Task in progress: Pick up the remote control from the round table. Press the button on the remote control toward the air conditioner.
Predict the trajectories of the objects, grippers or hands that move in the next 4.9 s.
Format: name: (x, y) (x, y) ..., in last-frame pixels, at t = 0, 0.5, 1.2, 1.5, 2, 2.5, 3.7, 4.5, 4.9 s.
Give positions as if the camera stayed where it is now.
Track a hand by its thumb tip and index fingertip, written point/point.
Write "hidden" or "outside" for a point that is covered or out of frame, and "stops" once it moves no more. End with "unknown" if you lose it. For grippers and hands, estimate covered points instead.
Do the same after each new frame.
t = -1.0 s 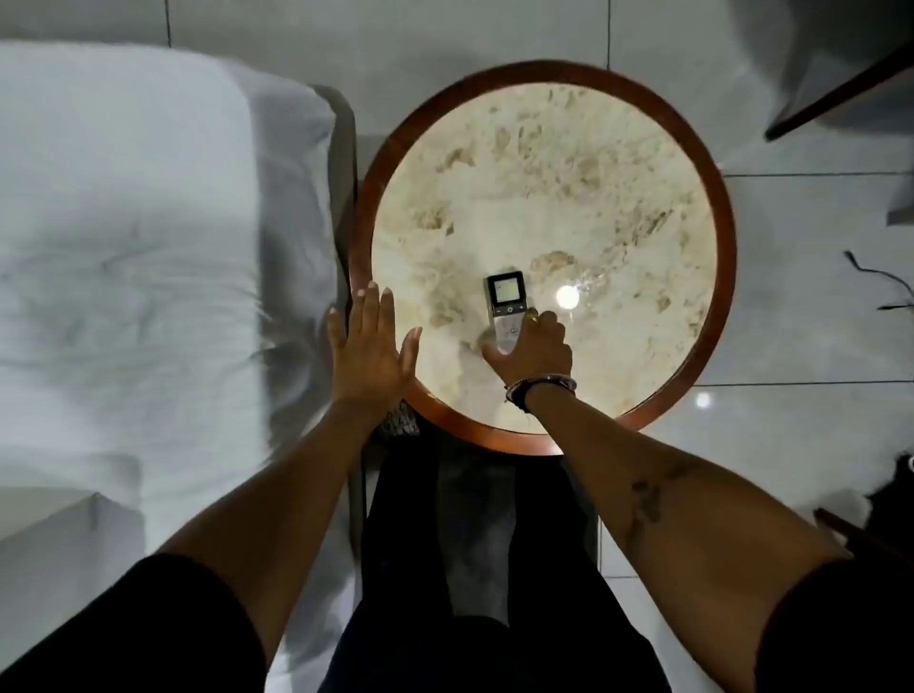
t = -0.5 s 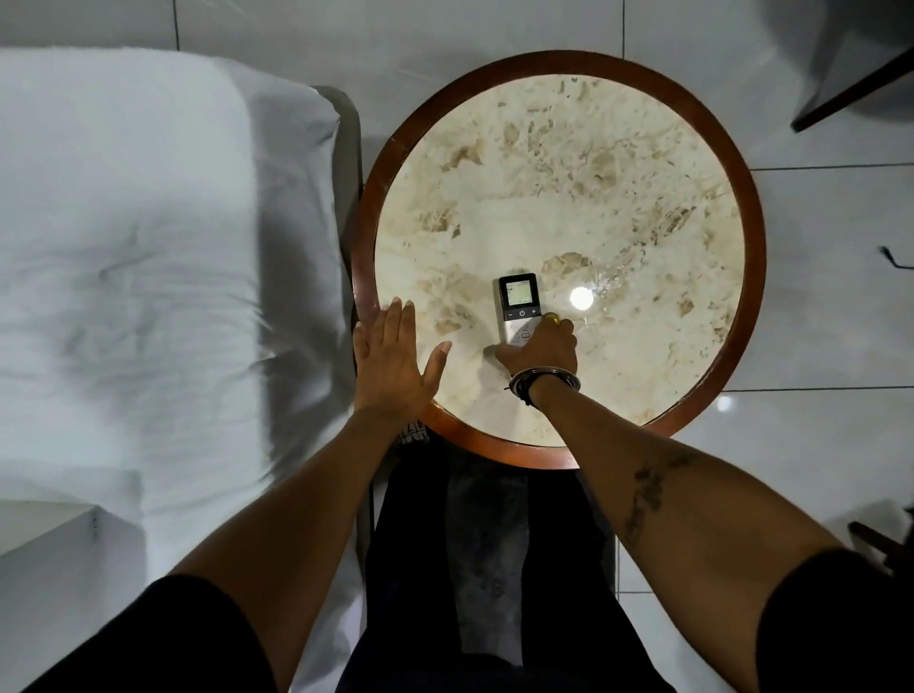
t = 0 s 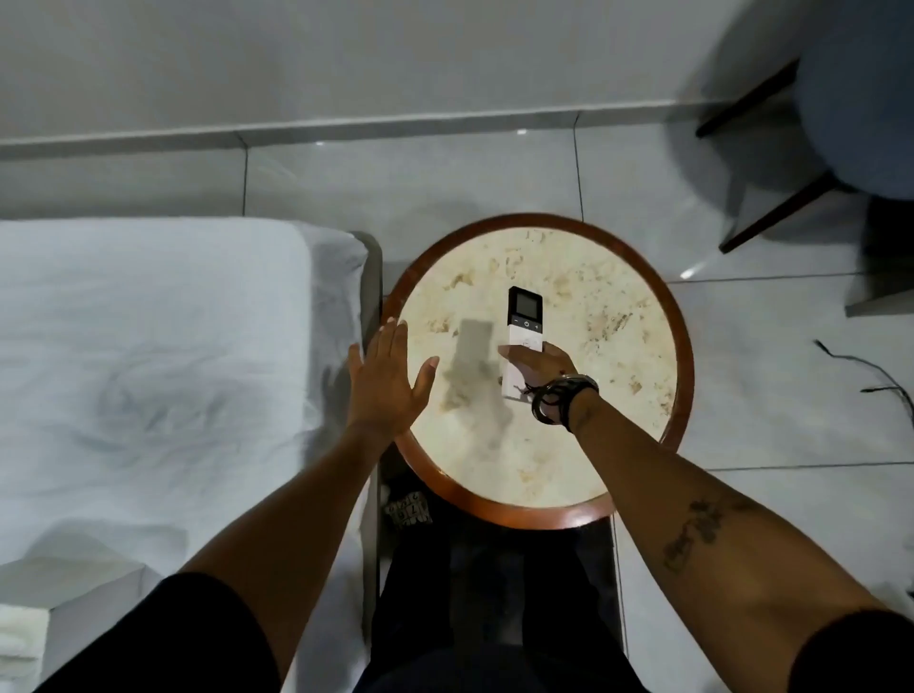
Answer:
white and black remote control: (523, 344) (513, 170) hidden hidden hidden hidden hidden hidden hidden
left hand: (433, 355)/(402, 328) (372, 246)/(333, 190) unknown
right hand: (501, 352)/(508, 353) (496, 226)/(485, 185) unknown

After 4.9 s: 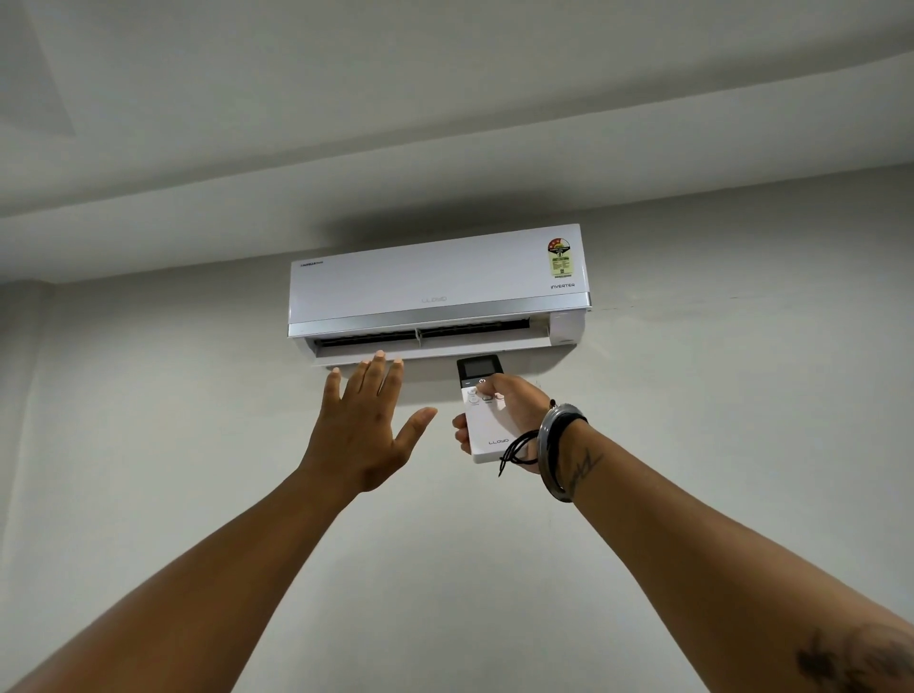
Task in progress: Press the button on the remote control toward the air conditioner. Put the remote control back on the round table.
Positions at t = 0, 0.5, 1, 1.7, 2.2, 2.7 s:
white and black remote control: (487, 407) (485, 406) (484, 406) (498, 443) outside outside
left hand: (425, 408)/(396, 361) (420, 406)/(390, 358) (419, 407)/(390, 358) (418, 430)/(390, 379) outside/(435, 656) outside
right hand: (478, 397)/(466, 409) (476, 396)/(463, 407) (475, 391)/(461, 409) (460, 440)/(485, 437) outside/(580, 690) outside

